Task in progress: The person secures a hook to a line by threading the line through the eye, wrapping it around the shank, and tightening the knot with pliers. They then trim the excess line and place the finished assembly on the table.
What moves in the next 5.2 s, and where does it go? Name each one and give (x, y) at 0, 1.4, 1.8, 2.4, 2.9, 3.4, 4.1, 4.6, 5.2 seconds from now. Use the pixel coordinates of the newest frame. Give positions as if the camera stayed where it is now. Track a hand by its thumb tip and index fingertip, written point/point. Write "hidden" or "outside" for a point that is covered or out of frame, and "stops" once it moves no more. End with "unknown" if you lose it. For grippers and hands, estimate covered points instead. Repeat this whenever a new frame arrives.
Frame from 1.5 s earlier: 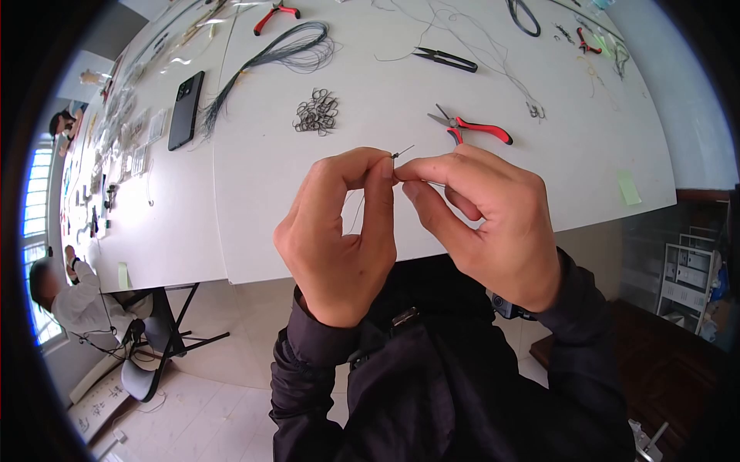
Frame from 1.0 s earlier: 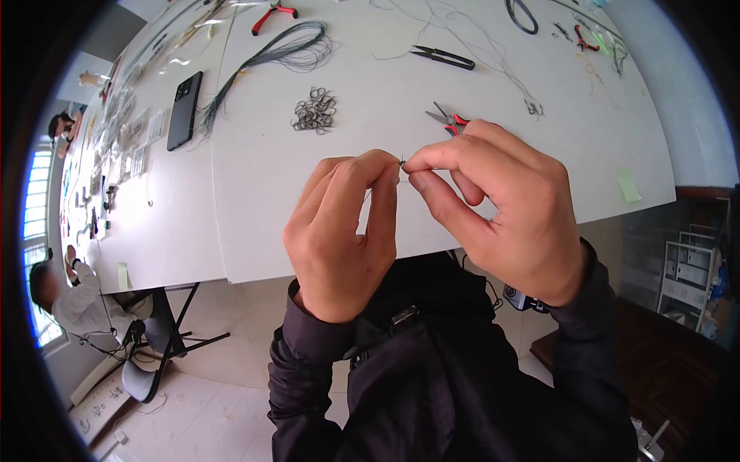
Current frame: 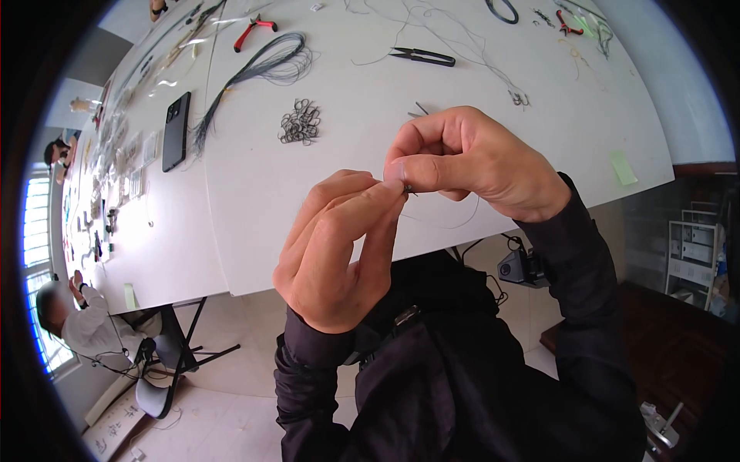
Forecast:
small black fishing hook: (407, 188) (395, 182) (393, 178) (371, 163) (393, 183) (402, 185) (397, 184) (379, 176) (367, 172)
thin grey fishing line: (460, 224) (414, 245) (420, 208) (378, 180) (461, 164) (438, 175) (407, 191) (439, 221) (377, 191)
left hand: (394, 192)/(387, 184) (378, 189)/(376, 182) (379, 186)/(374, 183) (360, 172)/(355, 168) (381, 187)/(377, 180) (391, 189)/(381, 181) (376, 188)/(371, 174) (362, 182)/(356, 174) (350, 177)/(343, 169)
right hand: (393, 173)/(395, 184) (411, 166)/(401, 177) (410, 162)/(396, 155) (403, 195)/(401, 184) (399, 171)/(392, 159) (399, 170)/(397, 181) (397, 169)/(389, 189) (391, 188)/(378, 192) (390, 205)/(387, 203)

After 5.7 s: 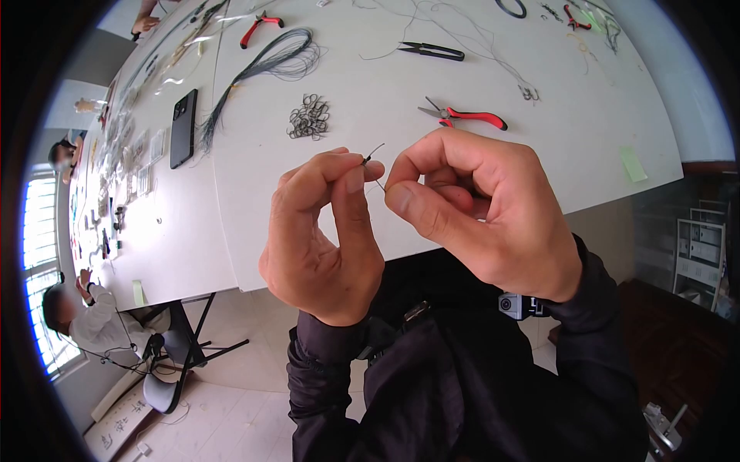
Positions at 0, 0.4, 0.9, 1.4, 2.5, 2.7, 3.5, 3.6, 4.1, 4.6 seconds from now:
small black fishing hook: (365, 161) (364, 157) (366, 156) hidden (365, 163) (376, 161) (383, 186) (364, 171) (384, 182) (404, 193)
thin grey fishing line: (383, 189) (375, 198) (380, 199) (461, 186) (408, 232) (392, 219) (416, 244) (405, 236) (408, 220) (435, 211)
left hand: (345, 171)/(334, 157) (348, 168)/(341, 161) (351, 169)/(346, 158) (372, 177)/(365, 176) (354, 171)/(338, 167) (361, 170)/(352, 167) (366, 189)/(353, 189) (343, 178)/(333, 175) (366, 176)/(364, 174) (397, 194)/(380, 193)
right hand: (400, 201)/(400, 195) (411, 193)/(404, 183) (410, 193)/(404, 184) (401, 168)/(397, 160) (400, 197)/(406, 199) (407, 201)/(407, 194) (393, 188)/(394, 185) (393, 197)/(397, 193) (399, 175)/(403, 174) (380, 172)/(377, 174)

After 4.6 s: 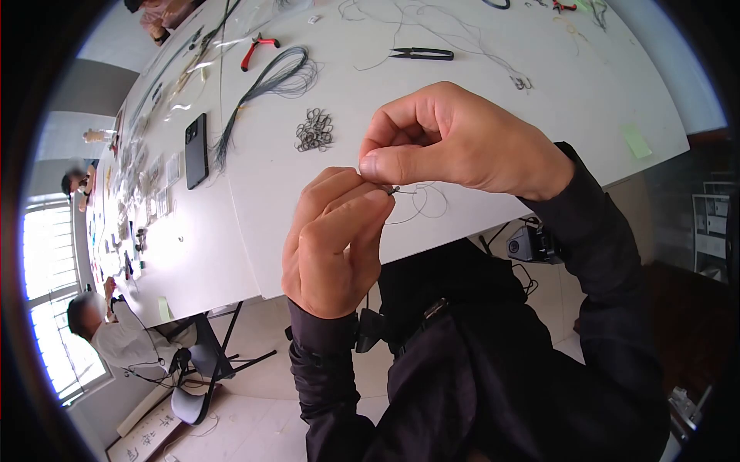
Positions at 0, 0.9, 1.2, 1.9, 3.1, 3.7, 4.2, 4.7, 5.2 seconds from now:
small black fishing hook: (393, 191) (373, 180) (374, 179) (370, 177) (370, 171) (374, 169) (373, 168) (375, 165) (377, 161)
thin grey fishing line: (423, 203) (397, 202) (396, 202) (404, 154) (392, 186) (386, 195) (384, 198) (389, 199) (392, 198)
left hand: (389, 192)/(370, 192) (348, 185)/(345, 175) (361, 183)/(348, 177) (355, 186)/(337, 175) (353, 184)/(339, 173) (358, 178)/(349, 174) (355, 185)/(342, 172) (358, 185)/(348, 170) (367, 174)/(352, 162)
right hand: (369, 173)/(369, 176) (385, 174)/(388, 179) (392, 176)/(397, 173) (383, 193)/(366, 171) (402, 150)/(400, 150) (394, 173)/(399, 165) (397, 178)/(401, 169) (389, 171)/(389, 176) (394, 165)/(395, 162)

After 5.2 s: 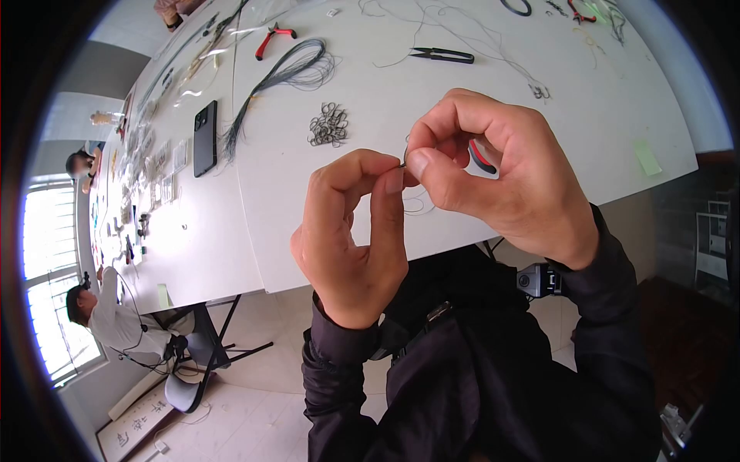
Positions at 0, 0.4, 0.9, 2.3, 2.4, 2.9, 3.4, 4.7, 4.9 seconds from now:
small black fishing hook: (402, 164) (400, 164) (407, 166) (393, 162) (394, 162) (383, 156) (387, 152) (395, 160) (395, 162)
thin grey fishing line: (416, 203) (416, 202) (419, 197) (432, 212) (432, 210) (431, 158) (392, 180) (396, 204) (419, 207)
left hand: (390, 176)/(377, 163) (389, 173)/(375, 165) (393, 173)/(383, 168) (384, 172)/(367, 166) (383, 175)/(368, 166) (373, 167)/(358, 162) (379, 163)/(365, 162) (379, 168)/(374, 169) (390, 178)/(388, 175)
right hand: (422, 170)/(422, 167) (424, 161)/(424, 162) (422, 170)/(416, 172) (417, 166)/(414, 171) (416, 164)/(414, 172) (420, 179)/(421, 163) (414, 194)/(413, 190) (419, 210)/(416, 200) (426, 184)/(426, 177)

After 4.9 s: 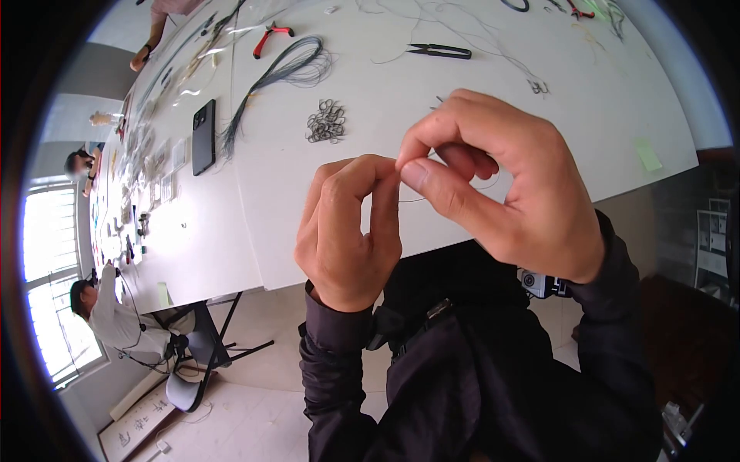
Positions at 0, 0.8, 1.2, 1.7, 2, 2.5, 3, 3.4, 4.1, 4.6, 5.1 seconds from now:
small black fishing hook: (390, 155) (390, 163) (403, 175) (420, 191) (395, 166) (398, 171) (402, 175) (393, 157) (411, 177) (403, 171) (388, 157)
thin grey fishing line: (414, 200) (402, 206) (409, 212) (438, 218) (419, 217) (428, 215) (426, 215) (408, 207) (430, 221) (425, 210) (397, 200)
left hand: (385, 172)/(382, 168) (375, 168)/(362, 168) (385, 175)/(379, 173) (410, 193)/(391, 193) (377, 175)/(358, 175) (397, 182)/(390, 181) (396, 176)/(371, 181) (380, 165)/(372, 165) (398, 181)/(385, 180) (375, 182)/(367, 171) (371, 167)/(356, 168)
right hand: (419, 176)/(419, 169) (412, 187)/(416, 186) (419, 186)/(415, 182) (404, 172)/(400, 171) (413, 186)/(415, 186) (417, 178)/(421, 174) (406, 168)/(403, 171) (413, 184)/(417, 183) (413, 164)/(405, 166) (405, 150)/(399, 155) (412, 191)/(408, 180)

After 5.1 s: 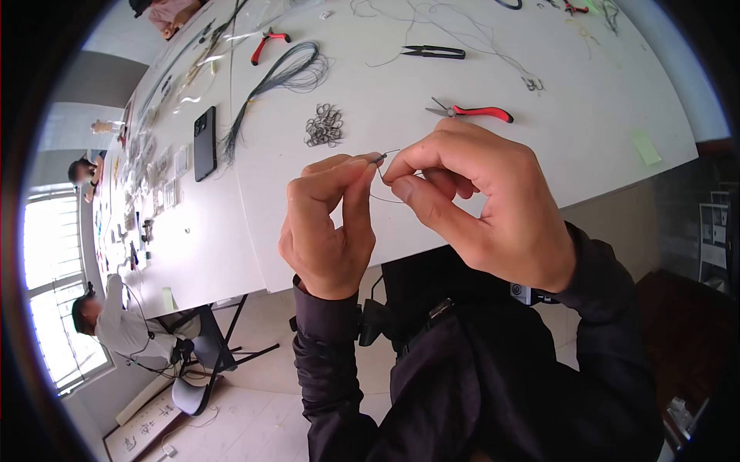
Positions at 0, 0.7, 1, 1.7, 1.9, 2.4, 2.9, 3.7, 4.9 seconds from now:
small black fishing hook: (380, 158) (410, 215) (411, 208) (393, 190) (394, 186) (401, 184) (396, 187) (402, 185) (401, 205)
thin grey fishing line: (390, 200) (438, 223) (437, 215) (429, 227) (428, 225) (419, 213) (422, 212) (414, 212) (413, 185)
left hand: (365, 168)/(349, 170) (408, 217)/(382, 218) (402, 207)/(382, 199) (386, 189)/(371, 192) (373, 190)/(358, 175) (387, 180)/(377, 172) (398, 183)/(388, 165) (394, 185)/(387, 174) (384, 191)/(352, 177)
right hand: (403, 190)/(399, 180) (398, 193)/(393, 193) (398, 185)/(394, 181) (412, 198)/(397, 190) (411, 191)/(400, 190) (417, 178)/(415, 179) (416, 185)/(417, 178) (419, 193)/(420, 182) (436, 206)/(429, 192)

